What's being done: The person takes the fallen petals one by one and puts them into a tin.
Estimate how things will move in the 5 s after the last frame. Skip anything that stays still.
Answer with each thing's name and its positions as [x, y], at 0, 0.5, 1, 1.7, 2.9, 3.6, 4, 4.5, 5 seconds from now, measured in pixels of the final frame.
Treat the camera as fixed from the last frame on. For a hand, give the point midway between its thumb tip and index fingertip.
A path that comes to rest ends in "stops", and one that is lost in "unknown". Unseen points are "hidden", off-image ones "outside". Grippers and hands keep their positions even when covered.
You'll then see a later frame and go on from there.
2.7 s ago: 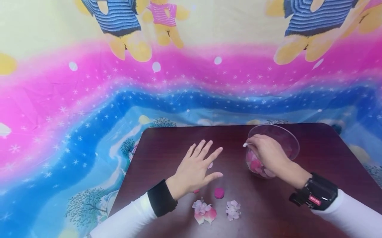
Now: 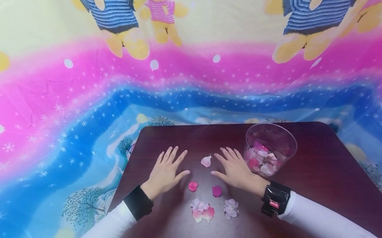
pale pink petal: [206, 161] [206, 161] [203, 159] [203, 161] [210, 154] [220, 152] [238, 146] [263, 133] [271, 155]
right hand: [213, 163] [202, 160] [204, 161] [206, 163] [211, 155] [220, 154] [238, 148] [263, 135] [266, 133]

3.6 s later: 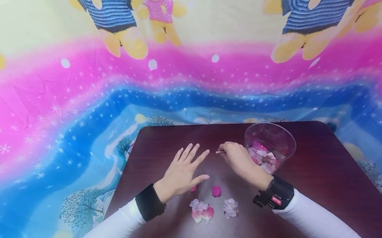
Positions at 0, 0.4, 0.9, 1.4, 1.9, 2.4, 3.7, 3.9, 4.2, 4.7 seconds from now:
pale pink petal: [220, 152] [238, 146] [262, 133] [270, 154] stops
pale lilac blossom: [199, 206] [199, 206] [199, 206] [199, 206] [199, 206] [199, 206] [201, 207] [202, 207] [201, 205] [201, 199]
left hand: [209, 164] [223, 163] [234, 165] [231, 165] unknown
right hand: [219, 154] [237, 148] [262, 134] [265, 133] [247, 141] [223, 167] [204, 192] stops

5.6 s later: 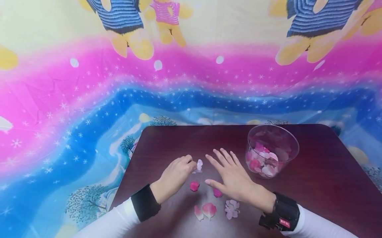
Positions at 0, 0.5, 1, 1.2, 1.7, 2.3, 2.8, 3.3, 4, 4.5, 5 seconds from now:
pale lilac blossom: [199, 166] [203, 168] [203, 176] [204, 176] [205, 174] [206, 173] [224, 162] [250, 149] [272, 148] stops
left hand: [196, 172] [199, 172] [202, 174] [202, 174] [204, 169] [205, 169] [216, 166] [240, 167] [240, 169] unknown
right hand: [206, 169] [200, 168] [201, 172] [201, 172] [205, 171] [207, 170] [224, 158] [251, 146] [271, 137] [270, 140] [256, 139]

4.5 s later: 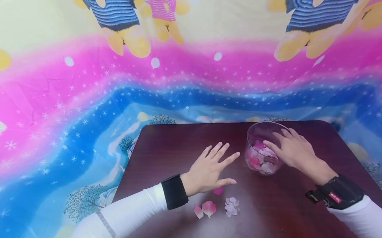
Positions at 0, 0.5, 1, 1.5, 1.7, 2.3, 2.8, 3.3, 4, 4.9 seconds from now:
bright red-pink petal: [194, 185] [194, 185] [194, 185] [194, 185] [194, 185] [195, 185] hidden hidden [204, 162] [205, 161]
right hand: [270, 137] [255, 137] [228, 152] [219, 159] [217, 162] [207, 173] [201, 186] [201, 186] [204, 163] [210, 164]

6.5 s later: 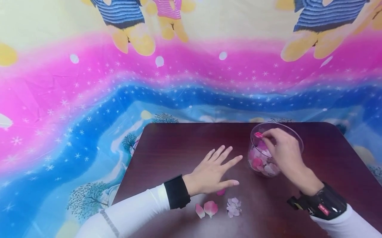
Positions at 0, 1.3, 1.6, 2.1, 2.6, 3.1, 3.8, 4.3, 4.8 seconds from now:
bright red-pink petal: [258, 135] [263, 149] stops
dark magenta petal: [221, 192] [221, 192] [221, 192] [221, 192] [221, 192] [216, 192] [218, 192] [223, 170] [231, 157]
right hand: [263, 137] [232, 164] [225, 170] [216, 178] [214, 188] [219, 191] [219, 190] [224, 170] [232, 154]

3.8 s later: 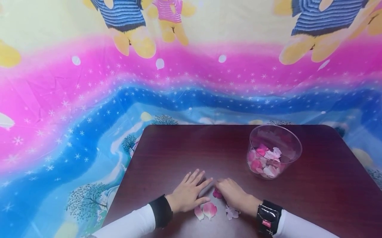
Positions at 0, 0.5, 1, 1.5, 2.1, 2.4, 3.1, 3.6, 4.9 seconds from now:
dark magenta petal: [217, 193] [222, 171] [230, 158] [251, 141] [279, 134] hidden hidden hidden hidden
left hand: [211, 189] [215, 169] unknown
right hand: [219, 192] [224, 171] [231, 156] [254, 140] [285, 133] [279, 143] [242, 146] [218, 171] [230, 205]

